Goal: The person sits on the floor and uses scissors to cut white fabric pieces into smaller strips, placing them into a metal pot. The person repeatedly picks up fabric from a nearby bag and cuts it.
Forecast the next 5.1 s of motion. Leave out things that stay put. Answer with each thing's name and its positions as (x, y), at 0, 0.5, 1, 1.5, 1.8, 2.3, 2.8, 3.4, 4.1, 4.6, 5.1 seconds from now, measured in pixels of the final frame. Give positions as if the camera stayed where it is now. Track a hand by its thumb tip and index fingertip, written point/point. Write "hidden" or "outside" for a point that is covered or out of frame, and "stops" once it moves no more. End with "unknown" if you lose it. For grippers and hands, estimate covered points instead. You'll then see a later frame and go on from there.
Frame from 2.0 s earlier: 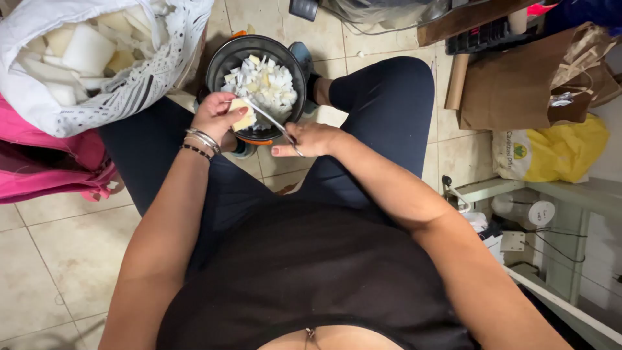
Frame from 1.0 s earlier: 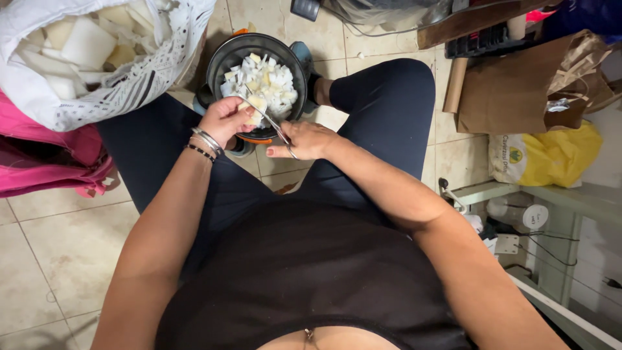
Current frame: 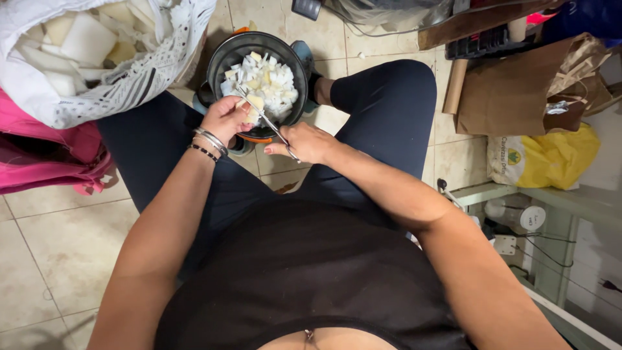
cream foam piece: (252, 109) (256, 116) (251, 116) (248, 104) (247, 101) (255, 110) (258, 114) (240, 100) (255, 108) (256, 108) (258, 117)
left hand: (247, 107)/(250, 103) (251, 112)/(253, 108) (249, 110)/(248, 105) (255, 107)/(253, 102) (249, 102)/(251, 99) (254, 108)/(256, 106) (259, 112)/(260, 111) (246, 103)/(236, 95) (255, 111)/(249, 107) (253, 110)/(254, 112) (254, 123)/(259, 118)

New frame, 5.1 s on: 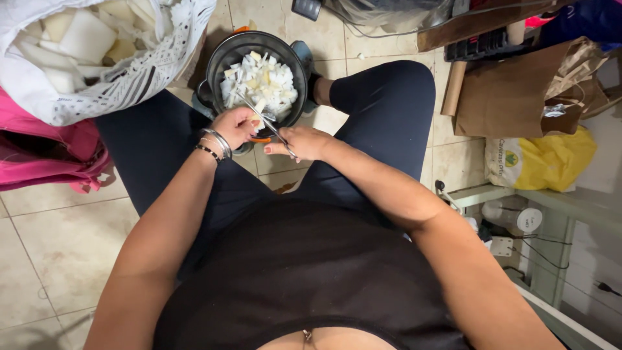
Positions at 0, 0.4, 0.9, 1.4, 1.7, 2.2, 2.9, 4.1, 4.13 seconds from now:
metal scissors: (273, 129) (282, 110) (279, 98) (276, 101) (272, 122) (275, 131) (276, 126) (277, 133) (276, 134)
cream foam piece: (257, 117) (249, 100) hidden hidden hidden hidden hidden hidden hidden
square white foam piece: (87, 37) (87, 37) (120, 52) (156, 68) (180, 79) (246, 109) (241, 104) (241, 111) (242, 112)
left hand: (252, 122)/(257, 118) (252, 113)/(238, 86) (110, 39)/(101, 48) (109, 25)/(98, 13) (191, 88)/(160, 47) (254, 109)/(248, 99) (249, 102)/(240, 91) (246, 103)/(232, 91) (247, 104)/(234, 93)
right hand: (263, 150)/(282, 150) (267, 120)/(279, 131) (269, 115)/(282, 124) (264, 122)/(278, 125) (264, 150)/(273, 136) (265, 153)/(281, 145) (267, 145)/(285, 144) (268, 154)/(285, 148) (267, 154)/(284, 149)

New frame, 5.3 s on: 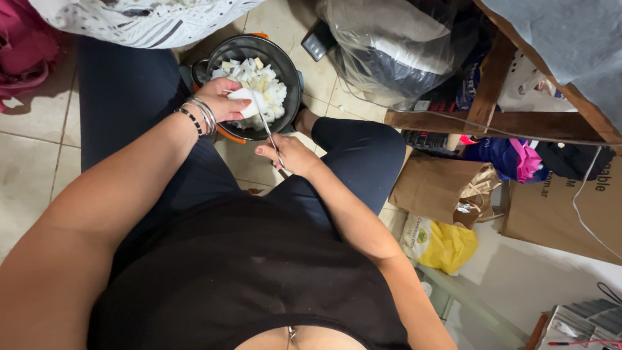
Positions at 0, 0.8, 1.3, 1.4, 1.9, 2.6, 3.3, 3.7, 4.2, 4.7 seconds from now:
metal scissors: (269, 134) (268, 137) (267, 134) (268, 134) (267, 132) (291, 102) (268, 138) (269, 132) (268, 132) (268, 137)
square white foam piece: (246, 102) (249, 99) (243, 102) (244, 102) (251, 112) (262, 110) (244, 99) (248, 103) (243, 102) (247, 108)
left hand: (251, 102)/(241, 88) (248, 99)/(242, 83) (247, 102)/(239, 91) (246, 102)/(239, 91) (249, 115)/(248, 104) (249, 112)/(260, 106) (248, 100)/(235, 80) (255, 105)/(241, 85) (250, 104)/(244, 95) (246, 116)/(239, 98)
right hand: (255, 148)/(266, 152) (257, 148)/(264, 153) (254, 147)/(264, 155) (253, 148)/(264, 156) (255, 145)/(263, 152) (270, 118)/(267, 132) (253, 153)/(263, 155) (258, 148)/(265, 151) (256, 148)/(265, 153) (254, 152)/(268, 156)

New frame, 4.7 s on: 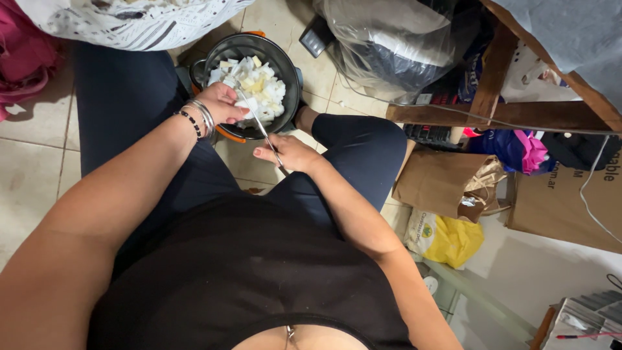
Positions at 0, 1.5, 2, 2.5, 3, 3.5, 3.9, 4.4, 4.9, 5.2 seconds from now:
metal scissors: (265, 135) (264, 132) (264, 129) (292, 94) (285, 107) (280, 111) (273, 112) (267, 129) stops
small off-white foam block: hidden hidden hidden hidden hidden hidden (200, 36) (240, 96) (244, 93) (238, 91)
left hand: (244, 115)/(236, 97) (248, 109)/(240, 97) (244, 105)/(232, 94) (224, 42)/(227, 30) outside outside (204, 53)/(187, 13) (252, 108)/(244, 84) (244, 98)/(238, 77) (234, 91)/(228, 76)
right hand: (252, 151)/(267, 155) (253, 146)/(261, 151) (254, 144)/(264, 152) (278, 109)/(278, 134) (272, 116)/(278, 131) (265, 121)/(273, 129) (263, 127)/(264, 133) (255, 142)/(260, 146) (255, 136)/(265, 145) (258, 137)/(267, 146)

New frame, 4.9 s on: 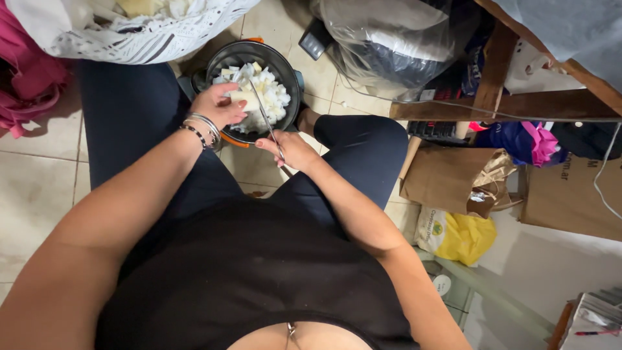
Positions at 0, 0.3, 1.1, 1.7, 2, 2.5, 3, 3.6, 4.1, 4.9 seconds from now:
metal scissors: (270, 128) (272, 131) (268, 131) (265, 130) (266, 131) (263, 132) (267, 130) (263, 133) (272, 131) (276, 114)
small off-white foam block: (244, 100) (238, 98) (241, 105) (241, 105) (236, 103) (241, 107) (237, 99) (242, 107) (233, 92) hidden
left hand: (244, 105)/(238, 84) (235, 99)/(228, 84) (240, 103)/(235, 92) (246, 107)/(236, 95) (239, 100)/(232, 90) (242, 107)/(232, 96) (236, 103)/(234, 89) (239, 109)/(227, 93) (241, 96)/(225, 81) (212, 2)/(176, 9)
right hand: (256, 141)/(267, 150) (259, 142)/(269, 150) (256, 147)/(268, 153) (254, 143)/(263, 151) (254, 144)/(265, 153) (253, 147)/(264, 154) (256, 143)/(266, 155) (254, 150)/(265, 156) (258, 136)/(268, 150) (263, 126)/(270, 135)

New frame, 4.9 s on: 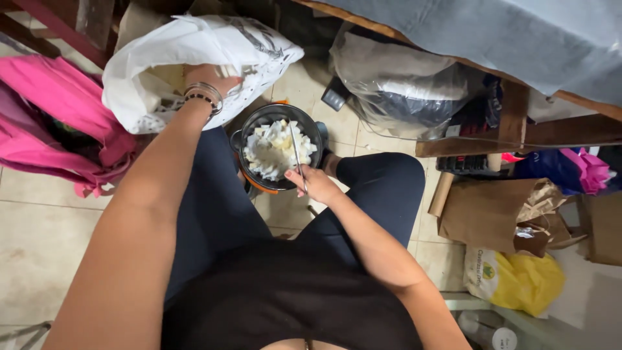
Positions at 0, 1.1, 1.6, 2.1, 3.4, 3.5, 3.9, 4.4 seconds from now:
metal scissors: (297, 161) (293, 162) (295, 164) (294, 162) (332, 141) (330, 143) (318, 143) (356, 134)
bunch of white fabric scraps: hidden (201, 67) (198, 74) (195, 81) (295, 129) (302, 132) (288, 142) (273, 133)
white printed plastic bag: (194, 70) (194, 70) (210, 67) (200, 73) (210, 105) stops
left hand: (244, 78)/(217, 87) (193, 70)/(185, 72) (139, 71)/(177, 52) (196, 100)/(184, 101) (285, 147)/(268, 104) (294, 152)/(281, 120) (283, 150)/(279, 135) (251, 138)/(256, 112)
right hand: (286, 172)/(294, 180) (280, 176)/(291, 182) (282, 175)/(293, 180) (280, 175)/(293, 181) (313, 158)/(303, 143) (302, 158)/(308, 146) (292, 167)/(302, 152) (326, 142)/(332, 137)

